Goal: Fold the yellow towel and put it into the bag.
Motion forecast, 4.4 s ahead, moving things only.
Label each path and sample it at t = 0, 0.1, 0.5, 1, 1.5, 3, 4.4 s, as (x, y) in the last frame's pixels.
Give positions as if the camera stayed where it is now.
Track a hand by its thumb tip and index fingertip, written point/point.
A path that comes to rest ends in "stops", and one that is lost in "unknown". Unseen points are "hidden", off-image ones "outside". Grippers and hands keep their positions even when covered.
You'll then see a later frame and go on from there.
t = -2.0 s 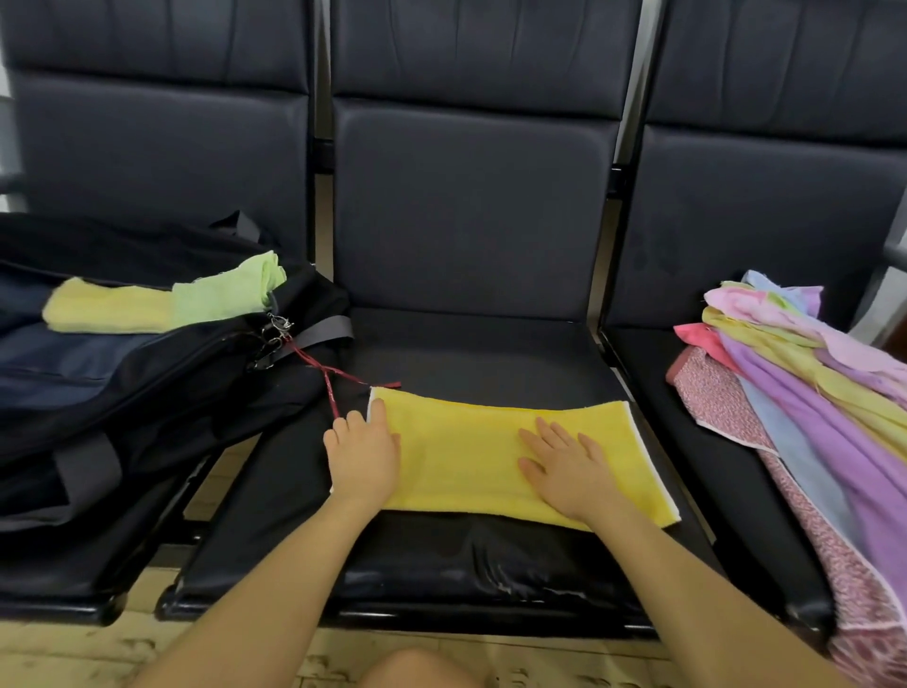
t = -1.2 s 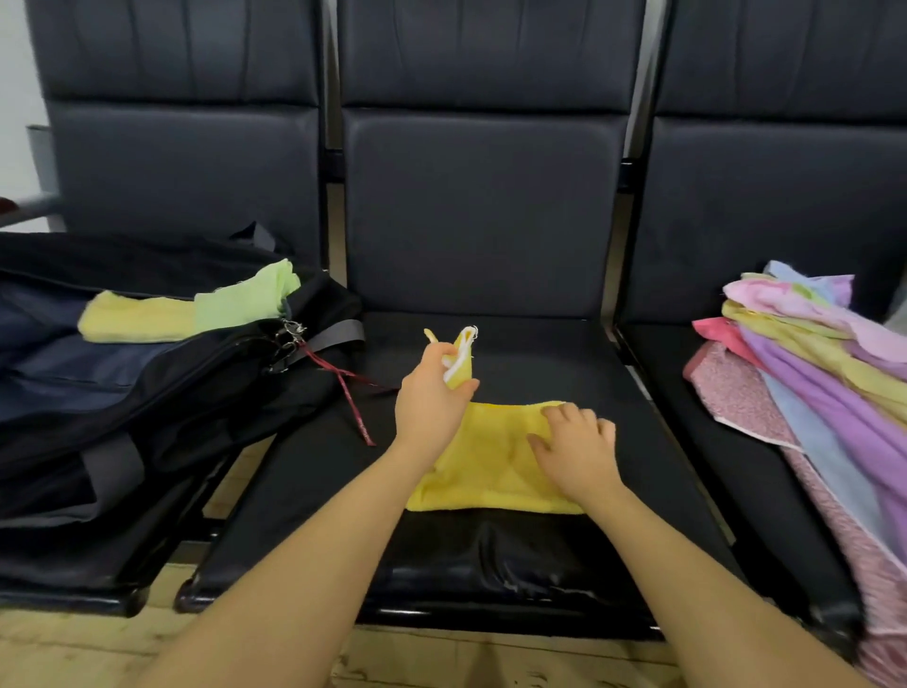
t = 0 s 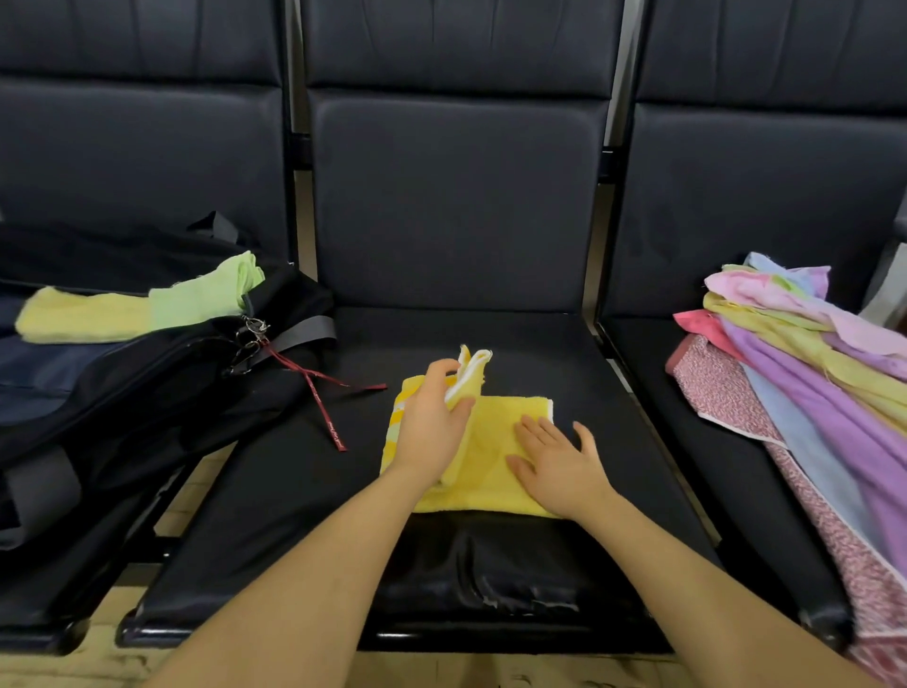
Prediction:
yellow towel with white pattern: (475, 447) (480, 448) (507, 450) (481, 439) (475, 435) (472, 420) (437, 412)
left hand: (470, 393)/(460, 365) (479, 381)/(467, 354) (526, 390)/(517, 369) (457, 429)/(444, 395) (450, 455)/(455, 431) (429, 371)/(403, 378) (398, 372)/(381, 365)
right hand: (507, 445)/(514, 417) (510, 447)/(516, 416) (568, 395)/(570, 373) (495, 456)/(501, 415) (490, 450)/(496, 415) (525, 397)/(542, 419) (480, 387)/(501, 389)

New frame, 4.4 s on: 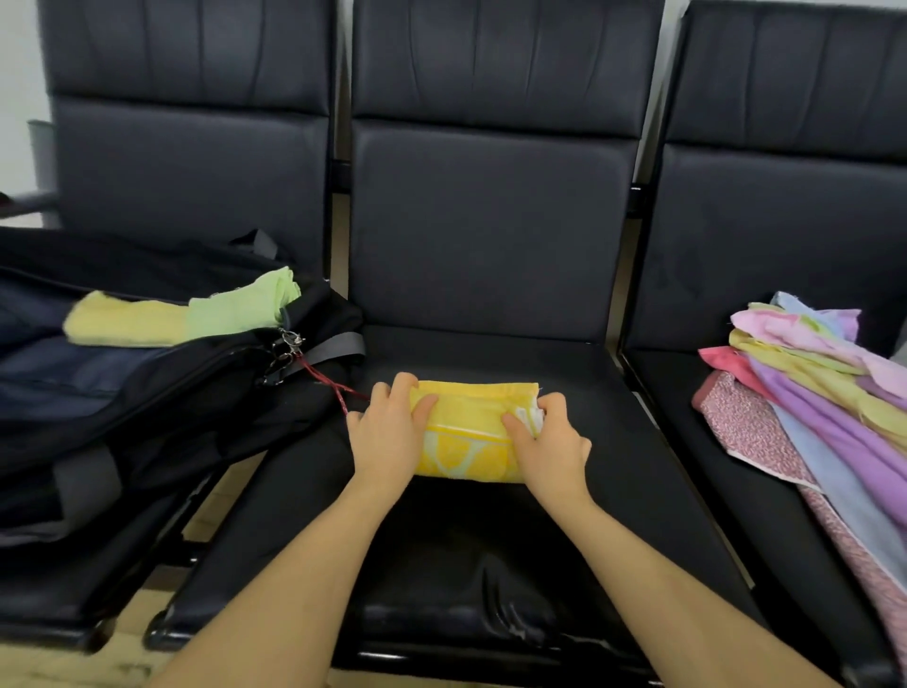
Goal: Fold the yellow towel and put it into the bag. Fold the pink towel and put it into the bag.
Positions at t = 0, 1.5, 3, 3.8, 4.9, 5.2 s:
yellow towel with white pattern: (472, 431) (105, 358) (93, 356) stops
light pink towel: (836, 348) (836, 348) (836, 348) (836, 348) outside outside
left hand: (428, 391)/(411, 383) (41, 348)/(21, 338) (233, 285)/(239, 252) (803, 444)/(804, 424) outside (904, 417)/(901, 447)
right hand: (509, 410)/(530, 413) (118, 330)/(155, 322) (315, 303)/(323, 275) (899, 490)/outside outside outside

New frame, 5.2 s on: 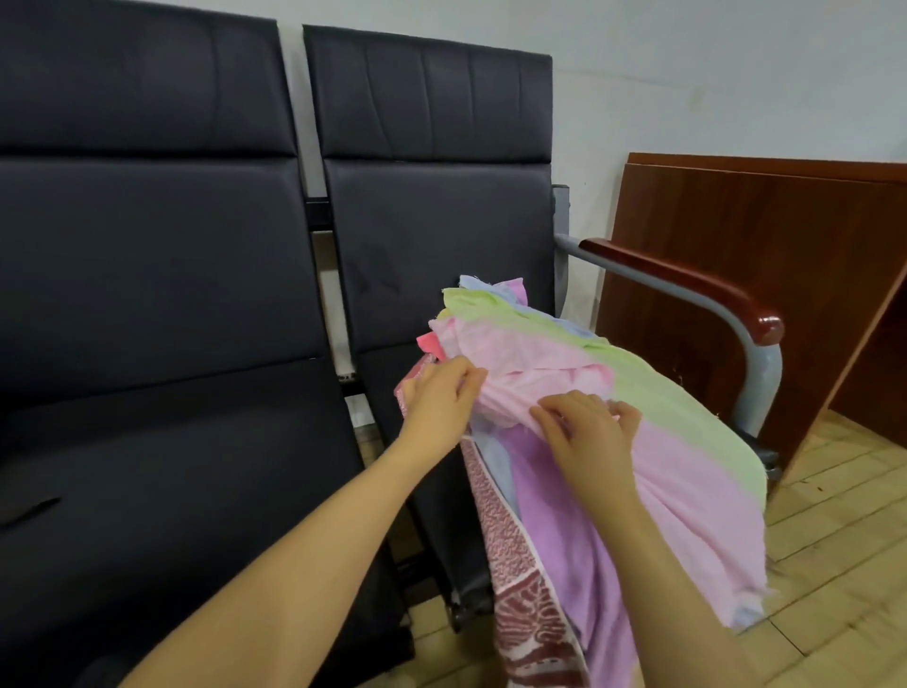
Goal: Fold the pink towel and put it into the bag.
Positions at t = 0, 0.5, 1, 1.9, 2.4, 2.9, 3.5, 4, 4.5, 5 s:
light pink towel: (645, 454) (366, 488) (210, 537) (177, 539) (61, 553) (35, 600) (56, 584) outside outside outside
left hand: (477, 369)/(473, 394) (201, 484)/(199, 503) outside/(8, 577) (38, 549)/(33, 550) outside outside outside outside outside outside
right hand: (540, 409)/(536, 417) (275, 509)/(287, 527) (168, 554)/(170, 546) (206, 473)/(205, 499) (116, 440)/(80, 448) (105, 538)/(85, 557) (119, 493)/(110, 506) (31, 410)/(1, 418) (35, 493)/(39, 487) outside

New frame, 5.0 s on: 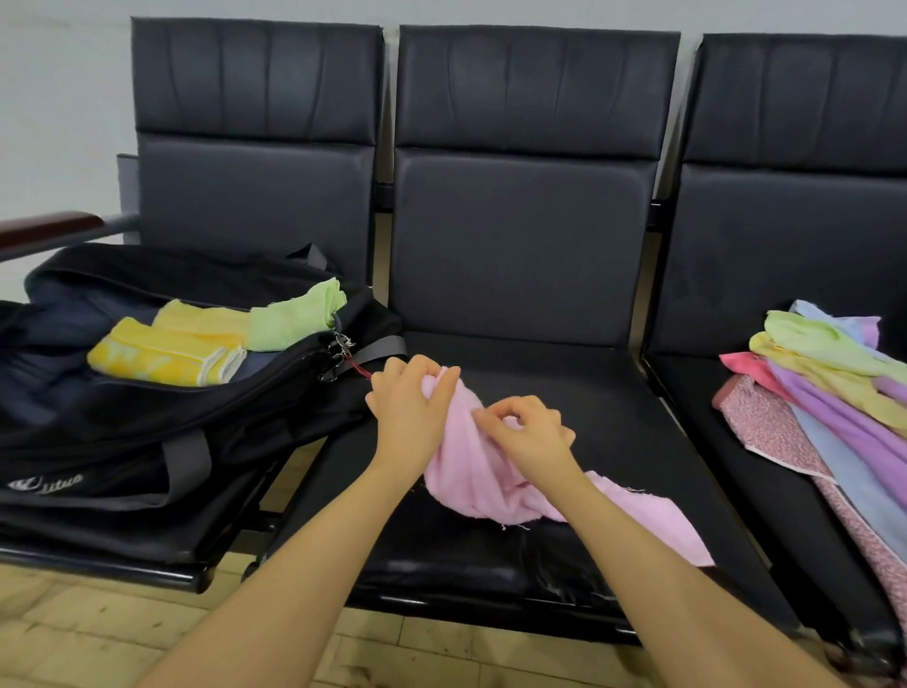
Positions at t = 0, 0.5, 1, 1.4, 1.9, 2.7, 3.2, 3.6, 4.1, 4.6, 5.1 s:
light pink towel: (485, 465) (470, 461) (495, 470) (468, 485) (491, 474) (486, 475) (482, 428) (461, 471) (483, 482) (490, 467) (526, 382)
left hand: (449, 365)/(443, 379) (442, 364)/(438, 376) (459, 384)/(458, 372) (439, 390)/(429, 386) (480, 378)/(455, 383) (441, 454)/(439, 468) (425, 306)/(418, 340) (460, 336)/(446, 369) (462, 393)/(457, 408) (433, 344)/(430, 353) (412, 211)/(413, 190)
right hand: (476, 407)/(476, 421) (469, 405)/(468, 414) (540, 387)/(525, 382) (429, 452)/(450, 439) (517, 411)/(513, 429) (504, 428)/(499, 443) (535, 364)/(533, 373) (465, 401)/(467, 403) (494, 396)/(489, 400) (568, 369)/(557, 351) (668, 196)/(668, 165)

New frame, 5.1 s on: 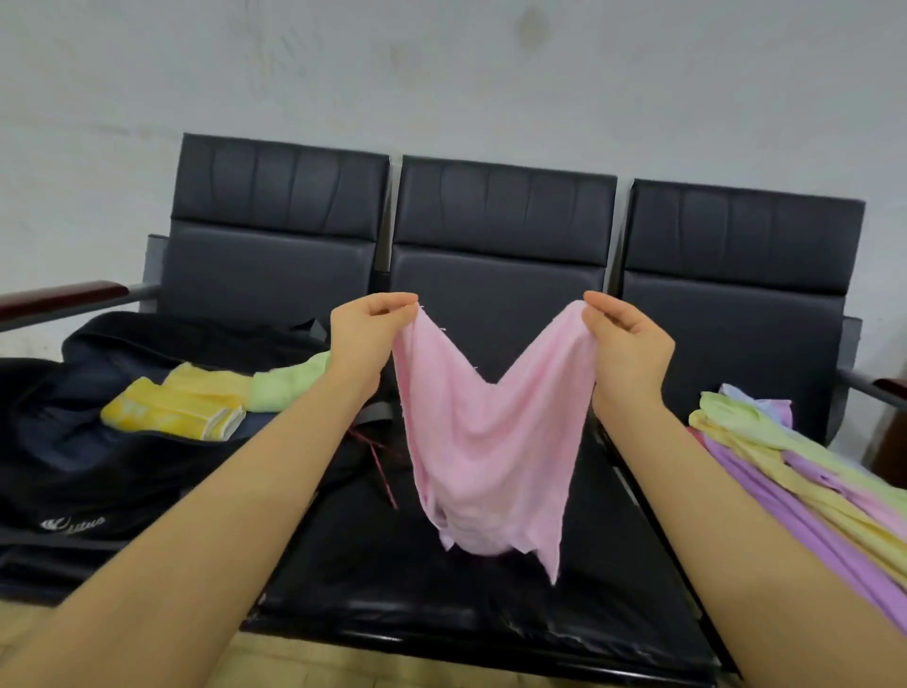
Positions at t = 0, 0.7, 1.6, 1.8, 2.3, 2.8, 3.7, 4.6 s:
light pink towel: (492, 440) (502, 418) (520, 436) (516, 431) (515, 445) (522, 452) (512, 509) (517, 459)
left hand: (412, 310)/(414, 295) (392, 235)/(392, 217) (370, 265)/(381, 250) (364, 267)/(373, 255) (360, 267)/(354, 273) (348, 263)/(353, 267) (386, 358)/(388, 361) (396, 398)/(399, 403)
right hand: (587, 312)/(587, 292) (688, 296)/(712, 259) (726, 298)/(731, 273) (725, 300)/(724, 283) (726, 306)/(708, 300) (758, 297)/(743, 294) (676, 371)/(664, 376) (660, 404)/(652, 406)

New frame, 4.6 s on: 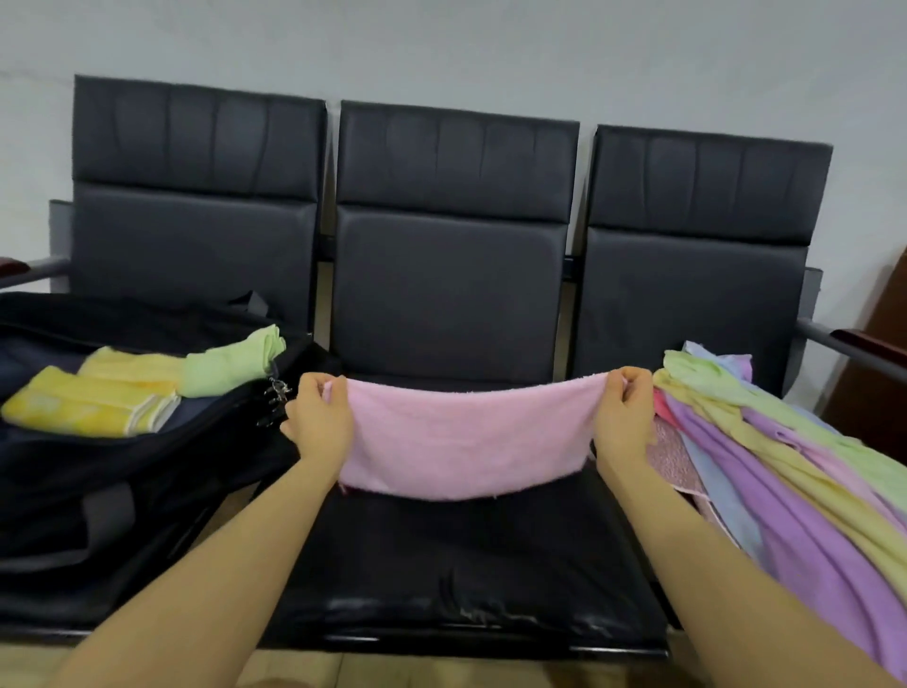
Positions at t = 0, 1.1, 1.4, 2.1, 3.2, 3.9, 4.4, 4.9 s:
light pink towel: (468, 440) (467, 490) (468, 504) (467, 515) (485, 507) (455, 501) (452, 481) (454, 488)
left hand: (334, 381)/(338, 386) (436, 458)/(428, 439) (433, 494)/(426, 464) (376, 482)/(362, 466) (497, 428)/(488, 427) (429, 486)/(427, 460) (429, 499)/(431, 474) (433, 516)/(434, 509)
right hand: (618, 374)/(610, 376) (501, 459)/(499, 437) (501, 499)/(504, 466) (483, 513)/(479, 485) (531, 480)/(528, 469) (473, 493)/(473, 473) (455, 487)/(450, 487) (474, 527)/(474, 514)

